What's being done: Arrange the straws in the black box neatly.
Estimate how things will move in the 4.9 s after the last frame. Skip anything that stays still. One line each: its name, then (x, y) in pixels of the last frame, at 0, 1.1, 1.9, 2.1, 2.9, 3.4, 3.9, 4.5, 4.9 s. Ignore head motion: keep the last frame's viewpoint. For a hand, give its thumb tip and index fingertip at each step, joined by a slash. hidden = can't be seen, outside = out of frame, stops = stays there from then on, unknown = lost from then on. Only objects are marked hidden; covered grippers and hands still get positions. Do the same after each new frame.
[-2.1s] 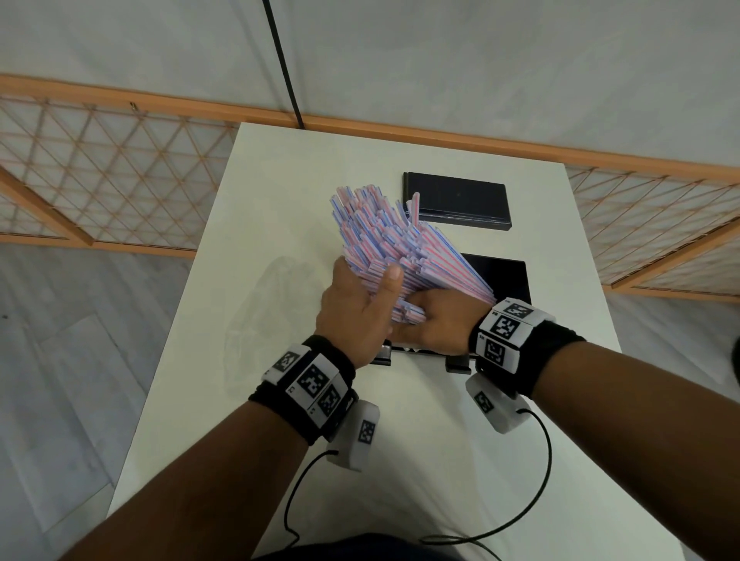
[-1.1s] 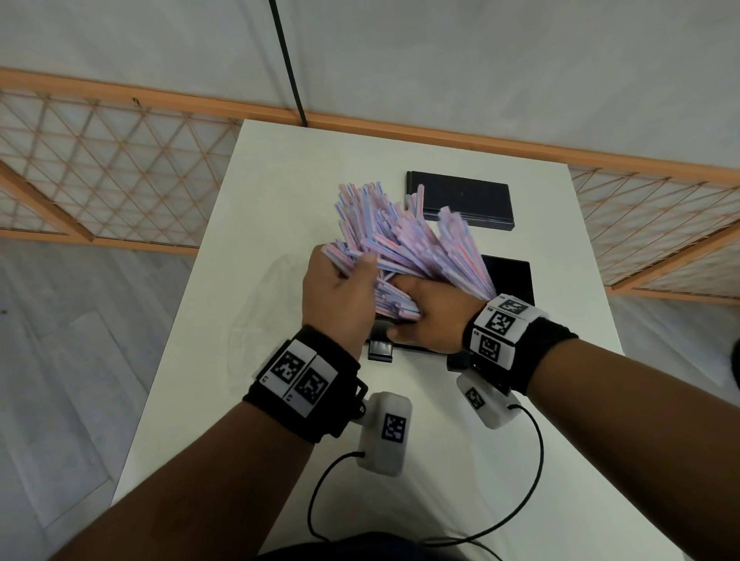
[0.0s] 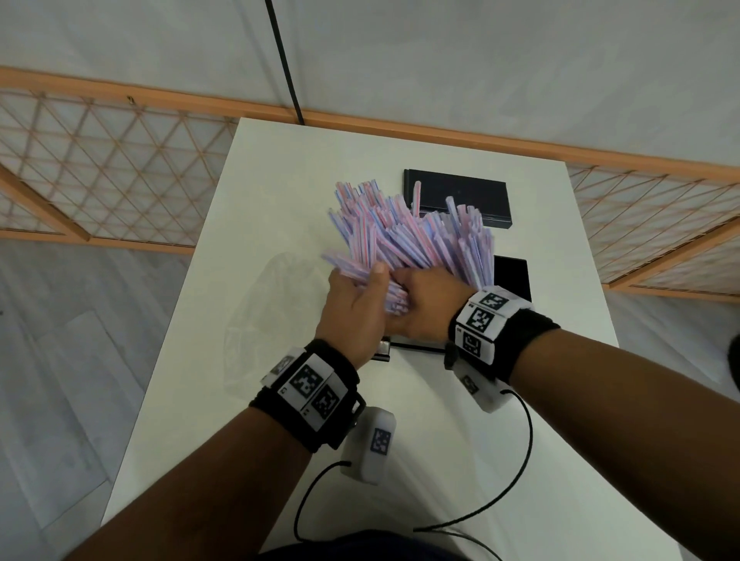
bundle of pink and blue striped straws: (407, 242) (412, 255) (412, 249) (407, 254) (400, 281) (405, 281) (404, 275) (403, 268) (398, 282)
left hand: (380, 254)/(371, 260) (363, 239)/(345, 257) (385, 271)/(356, 262) (391, 286)/(362, 276) (384, 269)/(346, 273) (353, 246)/(334, 261) (364, 250)/(338, 258) (376, 271)/(362, 257) (365, 251)/(339, 247)
right hand: (370, 332)/(389, 304) (398, 337)/(414, 326) (388, 337)/(412, 310) (416, 342)/(433, 315) (426, 367)/(427, 338) (396, 363)/(427, 353) (381, 352)/(391, 339) (375, 355)/(384, 326) (400, 362)/(419, 345)

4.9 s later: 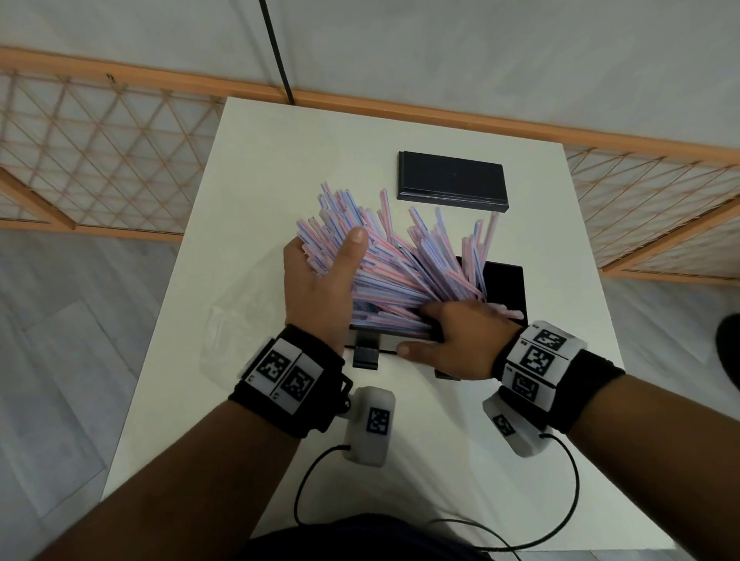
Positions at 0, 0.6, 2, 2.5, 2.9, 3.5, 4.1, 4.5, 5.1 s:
bundle of pink and blue striped straws: (393, 266) (393, 258) (381, 263) (380, 265) (372, 264) (383, 271) (384, 266) (382, 266) (380, 257)
left hand: (359, 233)/(333, 230) (393, 254)/(350, 249) (384, 264)/(350, 254) (379, 264)/(353, 252) (372, 248)/(350, 244) (361, 242)/(347, 243) (370, 246)/(351, 252) (363, 240)/(348, 234) (368, 232)/(346, 229)
right hand: (396, 348)/(415, 331) (380, 339)/(417, 329) (430, 292)/(449, 260) (431, 317)/(448, 293) (417, 305)/(415, 281) (454, 287)/(461, 259) (410, 345)/(427, 322) (394, 327)/(415, 327) (378, 325)/(390, 320)

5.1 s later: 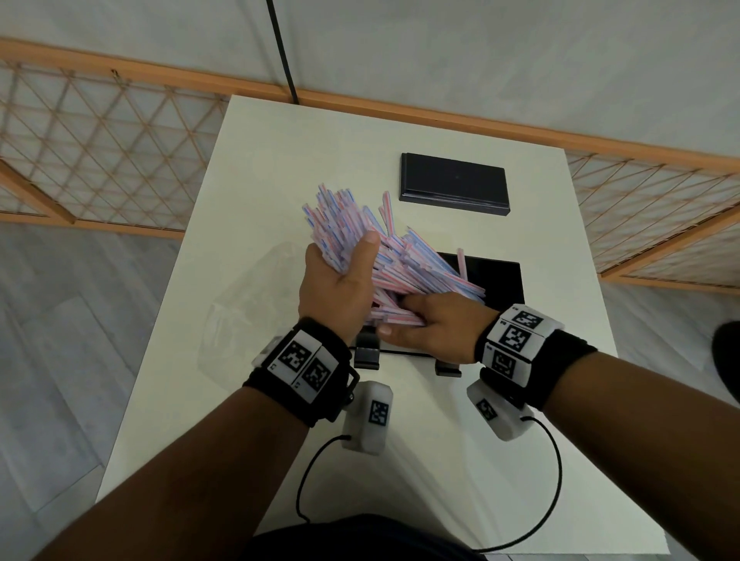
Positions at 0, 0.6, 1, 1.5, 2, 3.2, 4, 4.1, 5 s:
left hand: (372, 232)/(350, 229) (368, 242)/(352, 236) (388, 251)/(359, 243) (394, 257)/(379, 245) (371, 256)/(364, 238) (377, 237)/(355, 234) (376, 258)/(366, 247) (374, 254)/(356, 243) (345, 219)/(312, 229)
right hand: (381, 325)/(392, 321) (370, 330)/(382, 326) (373, 338)/(394, 331) (360, 339)/(377, 322) (360, 312)/(378, 316) (371, 324)/(414, 332) (367, 322)/(391, 320) (366, 325)/(386, 318) (380, 322)/(415, 333)

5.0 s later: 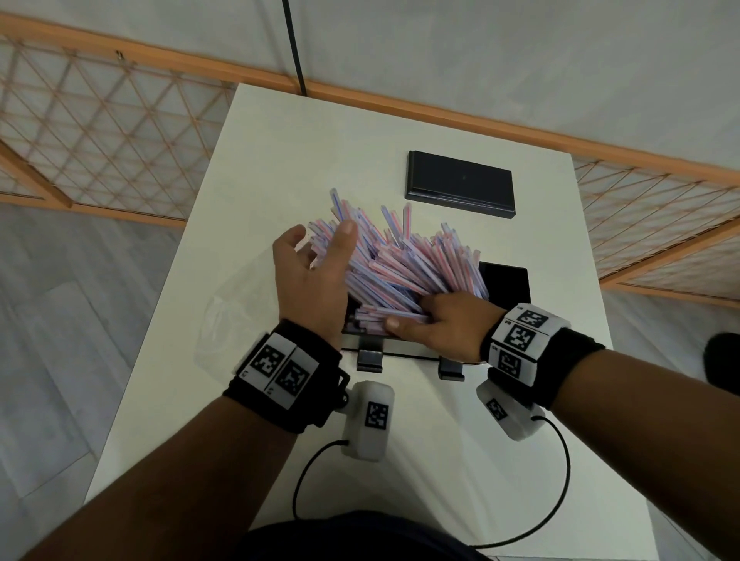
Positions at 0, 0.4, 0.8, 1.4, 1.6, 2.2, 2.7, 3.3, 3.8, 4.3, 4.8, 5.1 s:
bundle of pink and blue striped straws: (395, 266) (395, 261) (397, 256) (397, 273) (398, 274) (401, 276) (400, 281) (395, 283) (396, 282) (381, 274) (389, 276) (409, 260)
left hand: (356, 215)/(320, 224) (374, 238)/(349, 228) (369, 231)/(341, 227) (381, 237)/(351, 241) (378, 240)/(346, 247) (385, 240)/(348, 244) (359, 232)/(340, 251) (328, 224)/(338, 243) (330, 219)/(332, 241) (366, 234)/(338, 240) (405, 239)/(389, 202) (428, 217)/(414, 206)
right hand: (385, 321)/(420, 334) (375, 326)/(384, 321) (381, 319)/(414, 319) (415, 342)/(445, 352) (408, 339)/(431, 342) (398, 335)/(381, 295) (474, 324)/(486, 298) (468, 285)/(481, 296) (430, 335)/(457, 297) (402, 319)/(435, 293) (395, 321)/(424, 289) (403, 307)/(428, 280)

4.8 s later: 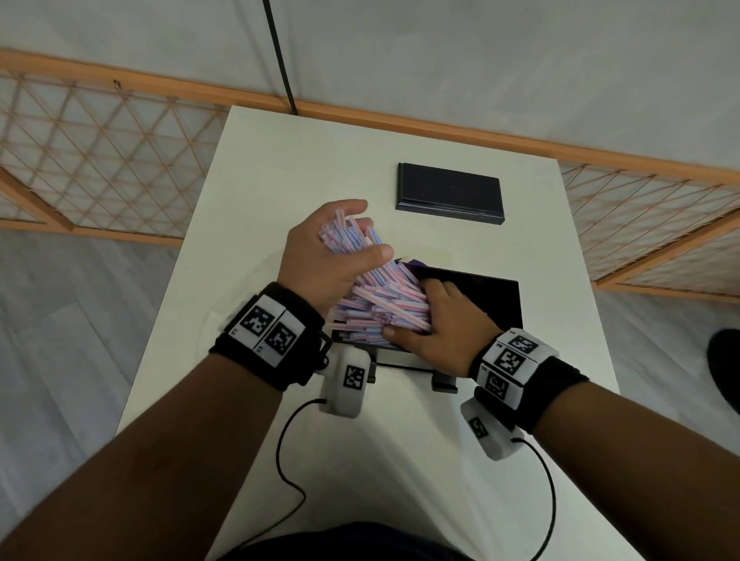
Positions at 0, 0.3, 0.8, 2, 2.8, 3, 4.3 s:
bundle of pink and blue striped straws: (377, 286) (395, 269) (376, 288) (373, 292) (373, 288) (371, 288) (405, 310)
left hand: (390, 249)/(373, 215) (409, 227)/(395, 217) (354, 203)/(328, 209) (343, 228)/(350, 238) (339, 209)/(334, 214) (325, 213)/(322, 216) (390, 258)/(401, 256)
right hand: (385, 329)/(414, 297) (392, 315)/(417, 288) (394, 335)/(431, 301) (371, 340)/(396, 289) (382, 335)/(405, 282) (398, 330)/(426, 286) (436, 328)/(438, 299)

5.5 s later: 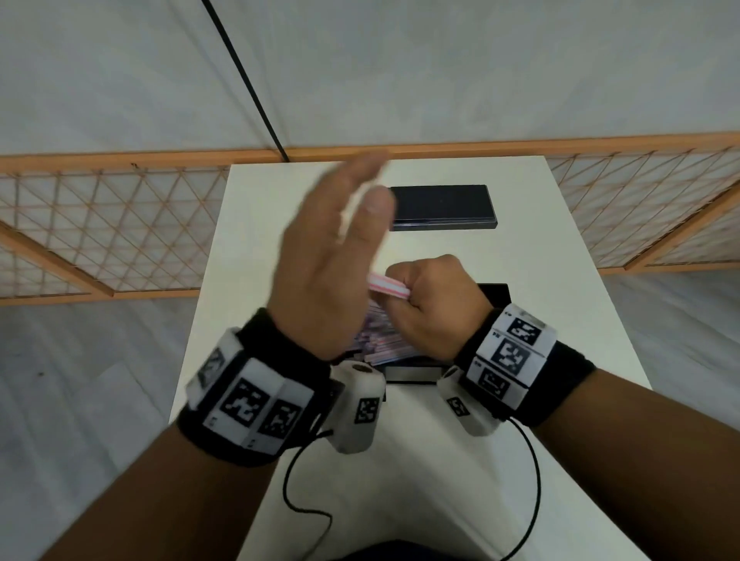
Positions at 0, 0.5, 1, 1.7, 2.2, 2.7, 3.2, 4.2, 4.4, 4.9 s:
left hand: (371, 195)/(389, 172) (307, 251)/(279, 253) (367, 266)/(350, 268) (320, 253)/(320, 258) (352, 263)/(350, 273) (322, 255)/(320, 255) (307, 255)/(328, 285) (338, 276)/(340, 272) (344, 278)/(335, 272) (328, 275)/(329, 275)
right hand: (375, 281)/(407, 312) (404, 340)/(433, 308) (383, 351)/(409, 301) (390, 348)/(415, 303) (376, 352)/(403, 301) (390, 349)/(418, 299) (397, 342)/(424, 316) (379, 349)/(406, 310) (387, 354)/(422, 316) (372, 345)/(422, 314)

